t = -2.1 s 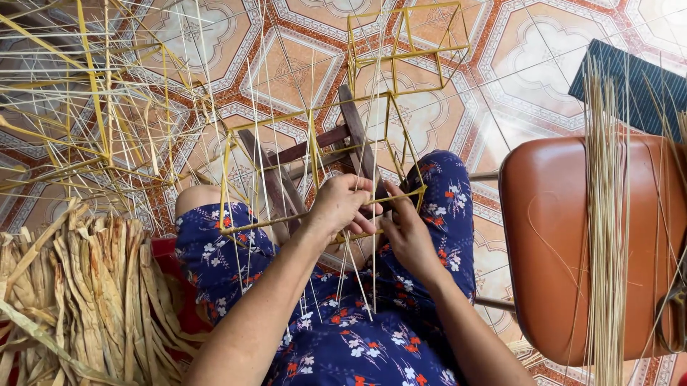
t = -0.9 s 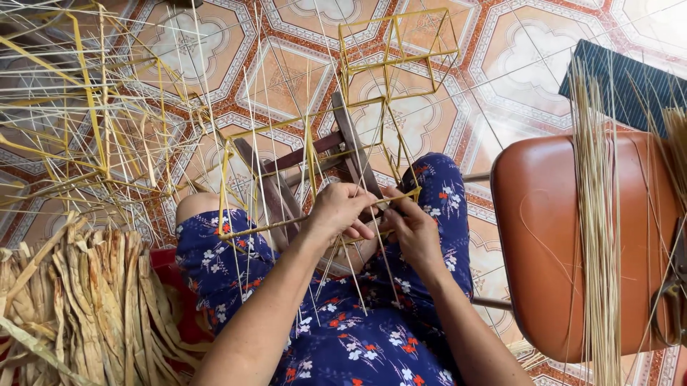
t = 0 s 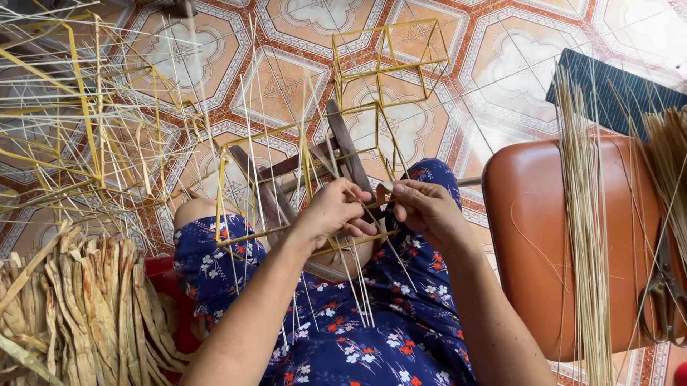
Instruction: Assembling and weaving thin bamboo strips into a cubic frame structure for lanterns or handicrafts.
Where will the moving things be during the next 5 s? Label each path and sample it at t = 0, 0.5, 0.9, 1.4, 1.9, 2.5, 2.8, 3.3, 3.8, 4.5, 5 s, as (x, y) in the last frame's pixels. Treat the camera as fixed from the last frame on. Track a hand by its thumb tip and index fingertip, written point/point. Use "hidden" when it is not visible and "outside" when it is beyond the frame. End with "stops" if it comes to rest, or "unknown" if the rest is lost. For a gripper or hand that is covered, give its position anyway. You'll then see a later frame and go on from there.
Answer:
yellow rectangular wire frame with bamboo strips: (311, 188) (305, 179) (309, 180) (306, 181) (307, 182) (305, 180) (305, 179) (304, 180) (300, 174) (302, 176) (303, 180)
thin bamboo strip: hidden hidden (600, 210) (643, 222) (608, 219) (654, 221) (560, 188) (399, 131) (371, 190) (373, 197) (369, 184)
left hand: (361, 208)/(361, 194) (369, 196)/(369, 205) (371, 195)/(370, 204) (371, 196)/(370, 204) (371, 196)/(370, 204) (369, 196)/(369, 201) (370, 194)/(370, 198) (369, 193)/(369, 194) (366, 189)/(365, 193) (365, 196)/(372, 187) (367, 191)/(372, 198)
right hand: (400, 186)/(388, 193) (579, 215)/(581, 209) (605, 254)/(607, 253) (647, 255)/(641, 248) (609, 271)/(605, 267) (649, 277)/(649, 269) outside (399, 139)/(399, 138) (374, 181)/(378, 176) (384, 220)/(380, 196) (372, 208)/(366, 205)

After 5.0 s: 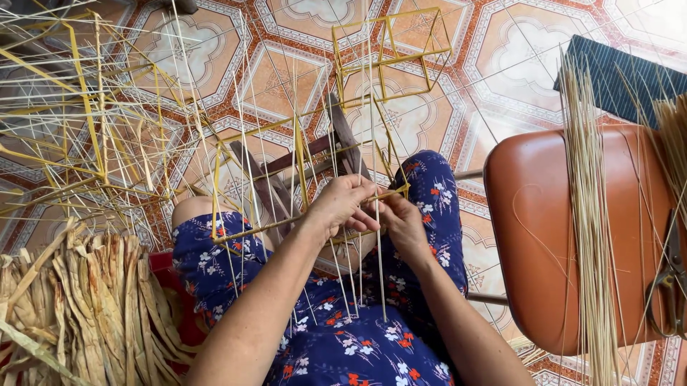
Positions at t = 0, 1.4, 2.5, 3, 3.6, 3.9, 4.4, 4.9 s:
thin bamboo strip: (375, 177) (365, 175) (360, 170) (359, 166) (360, 173) stops
thin bamboo strip: hidden hidden hidden (627, 230) outside (586, 189) (398, 169) (391, 187)
left hand: (372, 184)/(377, 192) (363, 187)/(361, 170) (390, 183)/(388, 194) (389, 182)/(389, 194) (386, 184)/(385, 187) (388, 184)/(388, 186) (383, 182)/(386, 180) (387, 177)/(384, 182)
right hand: (378, 201)/(371, 199) (419, 187)/(414, 201) (580, 253)/(592, 260) (632, 262)/(634, 264) outside (621, 104)/(621, 114) (406, 113)/(405, 119) (387, 151)/(390, 153)

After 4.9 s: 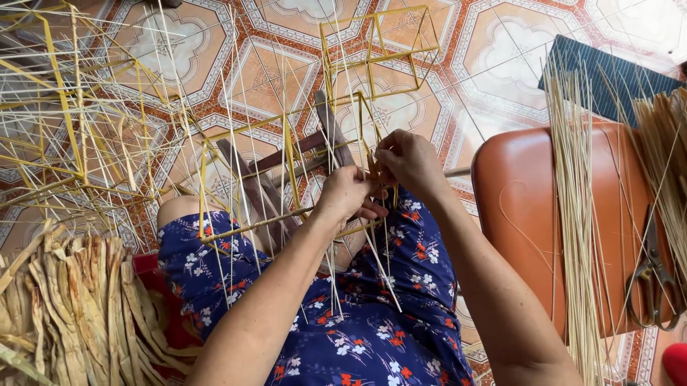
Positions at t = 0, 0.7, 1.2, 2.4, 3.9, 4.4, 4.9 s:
yellow rectangular wire frame with bamboo strips: (296, 168) (296, 169) (296, 173) (295, 174) hidden hidden (360, 136)
long flat dried fiber strand: hidden hidden hidden hidden outside outside (25, 348)
left hand: (379, 178)/(376, 182) (372, 181)/(369, 175) (371, 186)/(378, 185) (387, 186)/(391, 185) outside outside (62, 327)/(62, 332)
right hand: (379, 150)/(382, 153) (401, 199)/(397, 203) (374, 202)/(367, 196) (393, 185)/(391, 180) unknown

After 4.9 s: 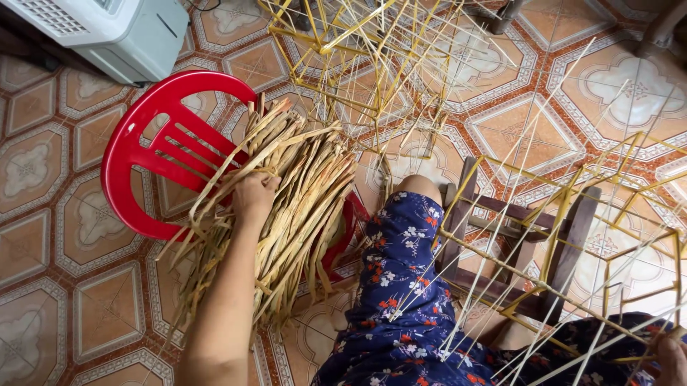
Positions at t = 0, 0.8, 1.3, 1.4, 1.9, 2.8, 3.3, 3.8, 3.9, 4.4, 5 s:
yellow rectangular wire frame with bamboo strips: (558, 244) (560, 243) (562, 241) (558, 241) (520, 249) (532, 251) (534, 251) (532, 254) (523, 249) (524, 251) (531, 256)
thin bamboo strip: hidden hidden hidden hidden (553, 326) (553, 353) (545, 351) (551, 326) (546, 323) (555, 299) (557, 307)
long flat dried fiber strand: (252, 172) (223, 118) (146, 93) (179, 99) outside outside outside outside outside outside outside
left hand: (277, 179)/(270, 180) (216, 85)/(227, 90) (114, 48)/(143, 70) (166, 69)/(191, 87) outside (589, 336)/(592, 323) (587, 325)/(588, 323) (585, 335)/(584, 331) (588, 338)/(585, 337) stops

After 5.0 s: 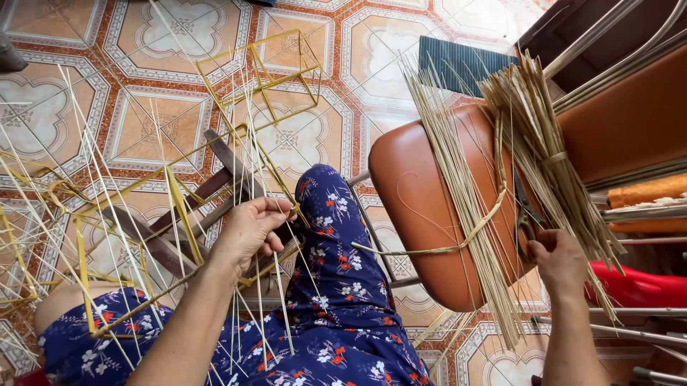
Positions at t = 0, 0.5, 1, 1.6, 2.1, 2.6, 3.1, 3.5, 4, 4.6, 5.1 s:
yellow rectangular wire frame with bamboo strips: (191, 223) (187, 222) (185, 219) (183, 219) (180, 218) (180, 219) (181, 223) (179, 223) (176, 219) (171, 221) (168, 221)
thin bamboo strip: (284, 209) (283, 208) (281, 207) (279, 207) (279, 207) (279, 208) (275, 208) (274, 206) (272, 208) (269, 208) (265, 210)
dark metal scissors: (525, 212) (571, 259) (553, 309) (479, 288) (479, 286) (543, 242) (504, 232) stops
short dried fiber piece: hidden hidden hidden hidden hidden (397, 247) (389, 247) (359, 201) (331, 191) (327, 185) (318, 180)
left hand: (283, 215)/(288, 209) (283, 213)/(288, 207) (282, 210)/(288, 205) (280, 210)/(286, 204) (281, 209)/(286, 204) (279, 209)/(285, 204) (275, 211)/(282, 206) (272, 214)/(280, 208) (265, 220)/(276, 207) (276, 212)/(271, 210) (270, 205)/(264, 206)
right hand: (531, 243)/(543, 239) (565, 262)/(578, 243) (571, 314)/(551, 312) (494, 294)/(468, 299) (482, 299)/(469, 301) (532, 254)/(545, 241) (376, 253)/(374, 228) (330, 205)/(330, 197) (292, 207)/(290, 200) (275, 209)/(275, 203) (274, 186)/(269, 177)

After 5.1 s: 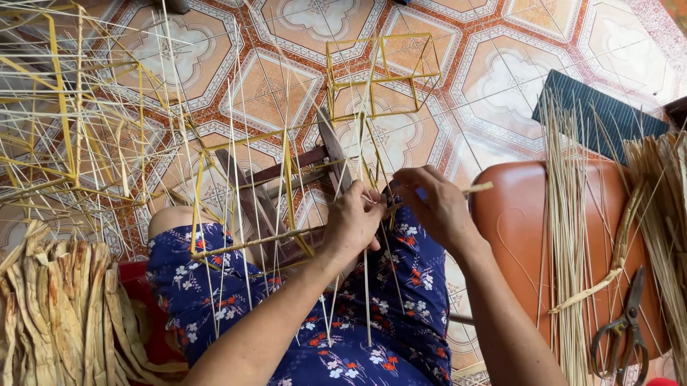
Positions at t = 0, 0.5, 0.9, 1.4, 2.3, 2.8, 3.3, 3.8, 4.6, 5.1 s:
short dried fiber piece: (440, 195) (414, 197) (414, 193) (408, 205) (398, 222) (403, 208) (390, 190) (402, 215) (386, 188) (427, 210)
left hand: (385, 203)/(377, 201) (383, 204)/(381, 221) (389, 215)/(390, 210) (389, 201)/(387, 203) (390, 203)/(385, 223) (388, 209)/(391, 208) (383, 206)/(382, 202) (387, 204)/(384, 212) (389, 201)/(386, 213) (388, 184)/(384, 176)
right hand: (400, 188)/(397, 178) (393, 235)/(401, 226) (399, 212)/(399, 212) (412, 209)/(412, 200) (400, 231)/(400, 221) (414, 203)/(416, 206) (399, 165)/(399, 155) (408, 222)/(402, 221) (408, 195)/(398, 184) (426, 212)/(422, 203)

